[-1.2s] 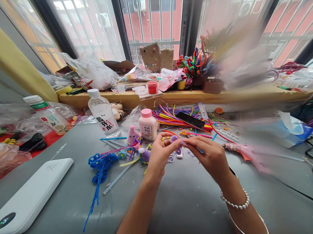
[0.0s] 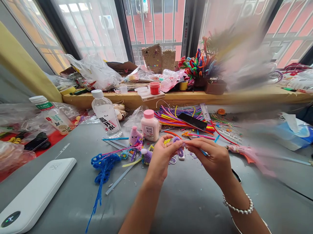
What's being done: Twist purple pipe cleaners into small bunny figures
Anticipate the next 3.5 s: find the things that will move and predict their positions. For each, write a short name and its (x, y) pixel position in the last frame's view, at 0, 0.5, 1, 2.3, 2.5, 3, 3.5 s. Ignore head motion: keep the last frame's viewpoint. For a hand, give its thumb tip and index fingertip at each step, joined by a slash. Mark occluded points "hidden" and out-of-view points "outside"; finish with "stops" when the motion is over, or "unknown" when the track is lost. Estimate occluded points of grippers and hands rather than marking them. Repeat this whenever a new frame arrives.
purple pipe cleaner figure: (179, 146) (179, 144) (187, 146) (189, 148) (189, 148) (190, 143) (189, 146)
left hand: (183, 141)/(172, 138) (182, 140)/(172, 136) (188, 142)/(179, 137) (192, 148)/(189, 148) (193, 148)/(189, 148) (193, 142)/(184, 141) (196, 148)/(183, 140)
right hand: (191, 147)/(183, 144) (190, 146)/(184, 143) (193, 138)/(191, 141) (195, 150)/(194, 147) (196, 150)/(195, 146) (197, 141)/(195, 145) (195, 140)/(196, 147)

